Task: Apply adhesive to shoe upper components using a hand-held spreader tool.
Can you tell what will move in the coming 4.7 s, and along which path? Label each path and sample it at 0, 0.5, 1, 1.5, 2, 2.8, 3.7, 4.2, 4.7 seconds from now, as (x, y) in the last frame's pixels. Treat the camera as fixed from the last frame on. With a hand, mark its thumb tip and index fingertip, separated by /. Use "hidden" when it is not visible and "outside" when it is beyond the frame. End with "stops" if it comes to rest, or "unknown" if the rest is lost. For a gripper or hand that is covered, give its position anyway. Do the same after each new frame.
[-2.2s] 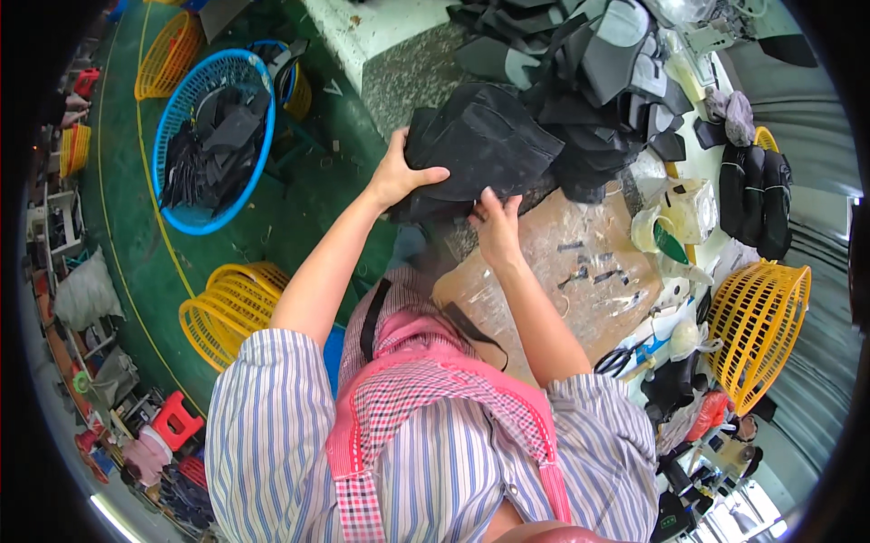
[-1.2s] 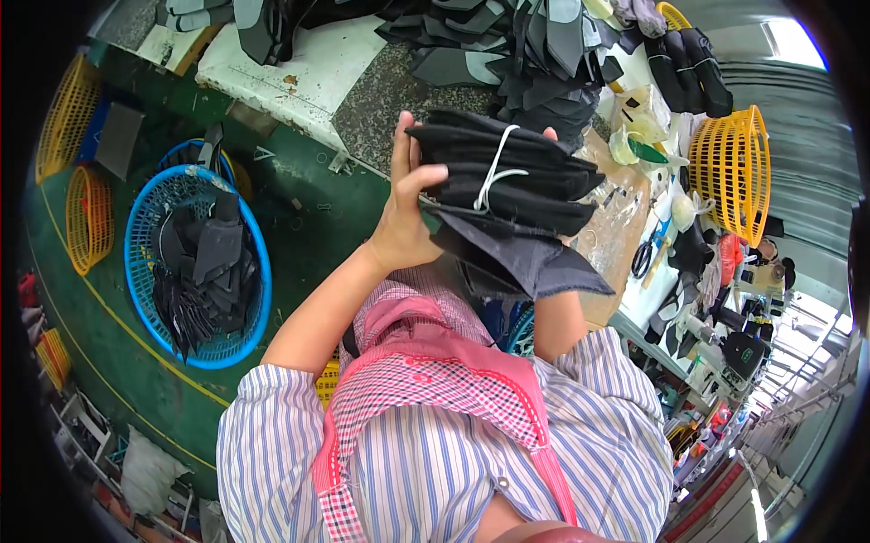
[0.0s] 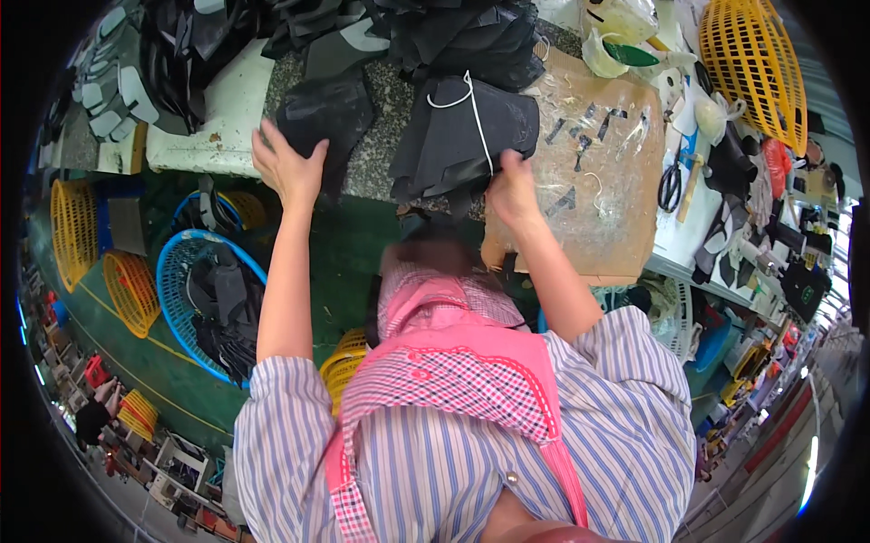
stack of black shoe upper pieces: (465, 138) (492, 157) (516, 118) (555, 183) (472, 122) (411, 138) (562, 148) stops
white tie string: (470, 103) (506, 124) (470, 83) hidden hidden hidden hidden hidden hidden
green glue spreader: (631, 56) (631, 56) (631, 56) (631, 56) (631, 56) hidden (615, 119) (608, 141) (654, 66)
left hand: (321, 142)/(278, 122) (467, 196)/(451, 115) (467, 134)/(466, 114) (471, 201)/(469, 116) (427, 132)/(409, 68) (368, 125)/(345, 83) (509, 152)/(498, 116) (509, 149)/(504, 109) (508, 142)/(515, 131)
right hand: (516, 150)/(505, 131) (539, 179)/(530, 141) (550, 153)/(570, 136) (689, 164)/(685, 179) (661, 133)/(670, 125) (588, 38)/(585, 32) (609, 117)/(604, 111) (602, 137)/(598, 129) (649, 62)/(646, 58)

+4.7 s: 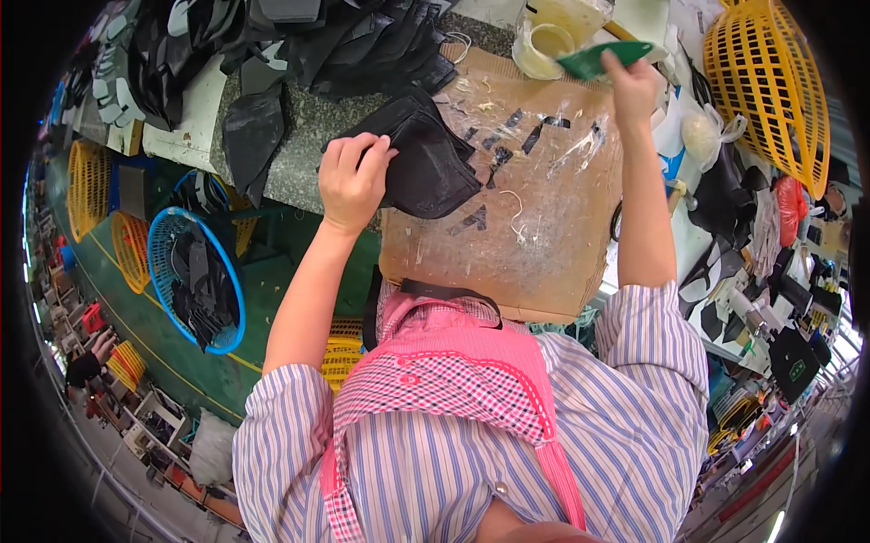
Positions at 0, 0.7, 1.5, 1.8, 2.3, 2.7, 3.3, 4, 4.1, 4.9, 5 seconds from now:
green glue spreader: (601, 58) (511, 159) (513, 137) (489, 136) (542, 178) (587, 82) (483, 90) (577, 71) (572, 45) (471, 95) (468, 67)
black shoe upper piece: (421, 160) (356, 173) (407, 154) (409, 151) (409, 152) (381, 146) (248, 140) stops
black shoe upper piece: hidden hidden hidden hidden hidden hidden (423, 151) (418, 169) (414, 178) (404, 137) (407, 135)
left hand: (392, 151)/(390, 141) (274, 151)/(270, 150) (427, 211)/(440, 187) (426, 209)/(438, 188) (425, 200)/(434, 186) (347, 125)/(348, 122) (401, 164)/(388, 122) (400, 180)/(396, 152) (397, 184)/(397, 155) (408, 194)/(412, 189) (409, 192)/(413, 187)
right hand: (598, 54)/(596, 50) (518, 158)/(516, 148) (515, 136)/(515, 130) (496, 137)/(501, 128) (521, 189)/(525, 180) (584, 88)/(587, 79) (495, 94)/(497, 87) (561, 82)/(563, 73) (570, 55)/(575, 51) (475, 90)/(475, 88) (470, 85)/(469, 82)

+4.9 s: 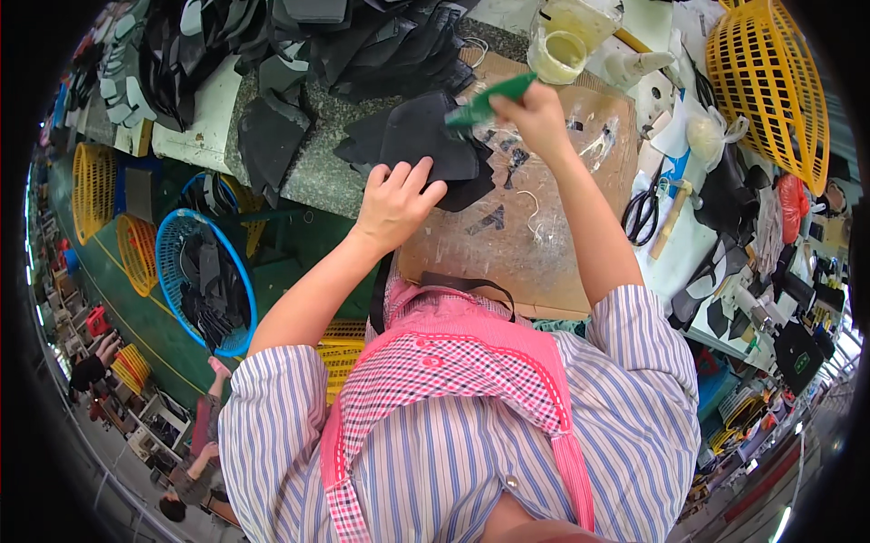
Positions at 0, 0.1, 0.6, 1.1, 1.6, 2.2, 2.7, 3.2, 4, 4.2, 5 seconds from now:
green glue spreader: (489, 100) (486, 73) (521, 176) (509, 151) (586, 53) (482, 116) (531, 108) (502, 157) (618, 68) (509, 106) (596, 59)
black shoe upper piece: (426, 140) (428, 137) (423, 140) (305, 113) (296, 120) (296, 120) (296, 120) (296, 120) hidden hidden hidden
black shoe upper piece: hidden hidden hidden (426, 148) (441, 160) (421, 181) (407, 139) (412, 147) (284, 98) (289, 109) (289, 109)
black shoe upper piece: hidden hidden hidden hidden hidden hidden hidden hidden (422, 146) (422, 146) (420, 166)
left hand: (428, 195)/(432, 190) (429, 193)/(433, 188) (421, 189)/(426, 182) (308, 117)/(286, 95) (431, 168)/(423, 139) (403, 199)/(394, 175) (404, 187)/(404, 186) (423, 201)/(425, 197) (265, 118)/(250, 106) (394, 146)/(379, 107) (399, 194)/(373, 179)
right hand: (493, 95)/(492, 93) (487, 91)/(487, 88) (521, 158)/(521, 158) (524, 160)/(515, 152) (597, 52)/(597, 52) (485, 118)/(485, 111) (533, 111)/(531, 106) (497, 150)/(497, 140) (620, 62)/(618, 63) (518, 101)/(517, 94) (604, 57)/(605, 61)

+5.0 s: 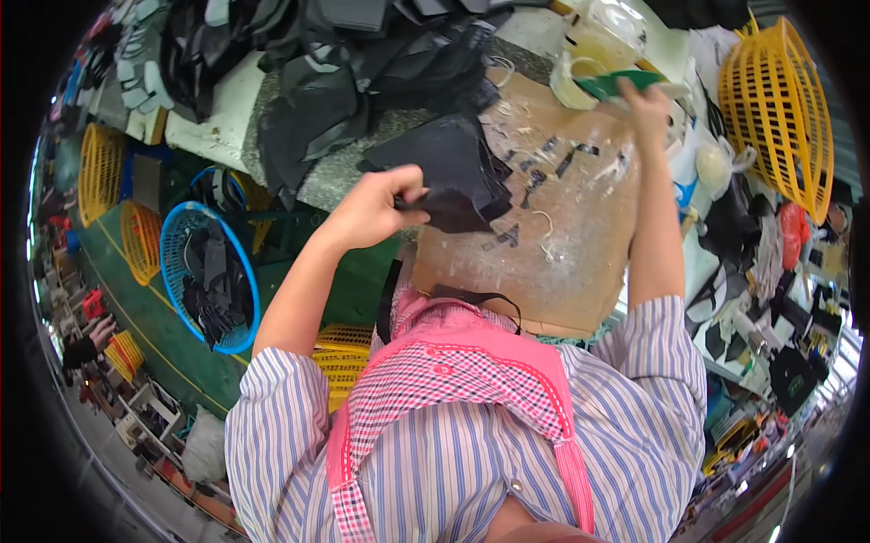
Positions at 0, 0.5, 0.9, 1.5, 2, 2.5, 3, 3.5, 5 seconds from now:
green glue spreader: (616, 84) (497, 122) (500, 113) (643, 84) (512, 131) (619, 78) (519, 127) (550, 115) (639, 102)
black shoe upper piece: (446, 183) (432, 151) (434, 151) (281, 90) (304, 123) (304, 123) (304, 123) hidden hidden
black shoe upper piece: hidden hidden hidden (446, 159) (446, 159) (459, 180) (454, 180) (382, 108) (300, 105)
left hand: (420, 208)/(397, 192) (430, 196)/(444, 166) (429, 196)/(444, 166) (285, 120)/(276, 98) (432, 165)/(427, 115) (436, 199)/(423, 185) (423, 193)/(420, 189) (385, 174)/(382, 171) (293, 146)/(290, 130)
right hand: (624, 83)/(624, 86) (503, 118)/(506, 109) (499, 114)/(505, 110) (638, 83)/(638, 85) (515, 138)/(514, 129) (629, 74)/(628, 78) (523, 126)/(518, 111) (549, 116)/(550, 99) (629, 98)/(628, 100)

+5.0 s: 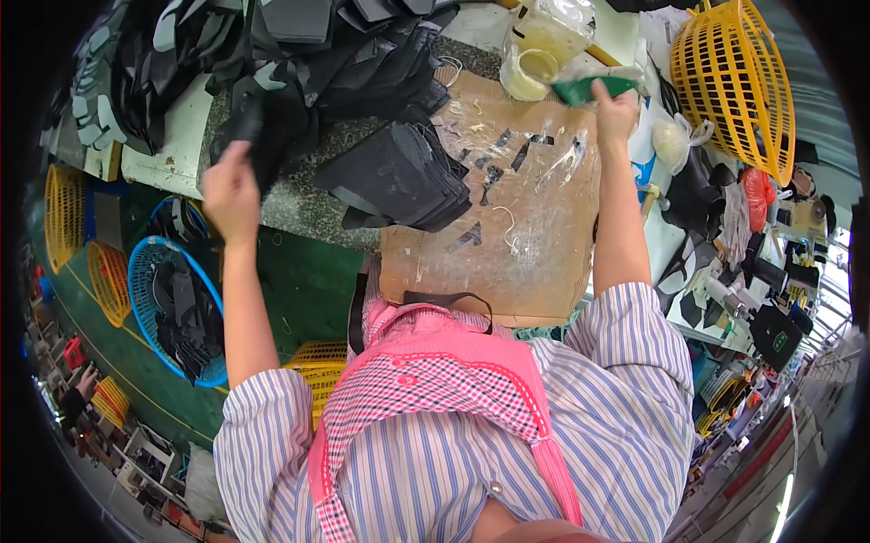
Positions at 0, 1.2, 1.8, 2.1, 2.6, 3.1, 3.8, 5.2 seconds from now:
green glue spreader: (591, 90) (557, 70) (541, 110) (468, 143) (437, 117) (449, 180) (486, 123) (556, 88)
black shoe upper piece: (256, 125) (258, 151) (258, 151) (258, 151) (258, 151) (258, 151) hidden hidden
black shoe upper piece: (397, 170) (421, 175) (401, 191) (377, 169) (394, 177) (396, 171) (255, 152) (255, 152)
black shoe upper piece: hidden hidden hidden hidden hidden hidden (399, 168) (427, 175)
left hand: (251, 167)/(247, 151) (390, 180)/(381, 159) (377, 218)/(366, 204) (321, 193)/(306, 186) (406, 218)/(408, 211) (403, 216)/(406, 209) (319, 164)/(306, 139) (408, 154)/(407, 144)
right hand: (582, 86)/(581, 89) (553, 82)/(562, 82) (547, 108)/(544, 107) (469, 143)/(472, 135) (443, 134)/(445, 122) (459, 175)/(464, 167) (494, 118)/(495, 112) (566, 85)/(561, 89)

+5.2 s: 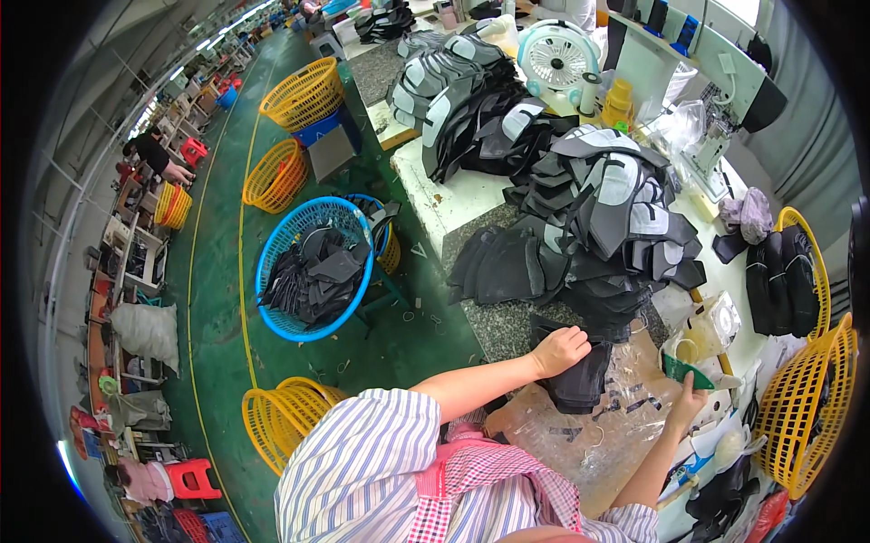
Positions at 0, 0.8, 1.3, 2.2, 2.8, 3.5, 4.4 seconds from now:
green glue spreader: (685, 372) (676, 376) (637, 381) (611, 366) (697, 356) (628, 344) (689, 359)
black shoe upper piece: (578, 376) (576, 373) (582, 326) (567, 356) (550, 348) (512, 270) (512, 270)
left hand: (579, 355)/(584, 348) (571, 384)/(575, 371) (567, 348)/(586, 342) (544, 388)/(563, 379) (548, 335)/(547, 338) (557, 367)/(569, 333) (556, 373)/(570, 366)
right hand: (692, 373)/(687, 375) (687, 378)/(684, 375) (640, 381)/(643, 381) (610, 386)/(615, 383) (690, 351)/(690, 357) (622, 352)/(624, 349) (691, 361)/(694, 361)

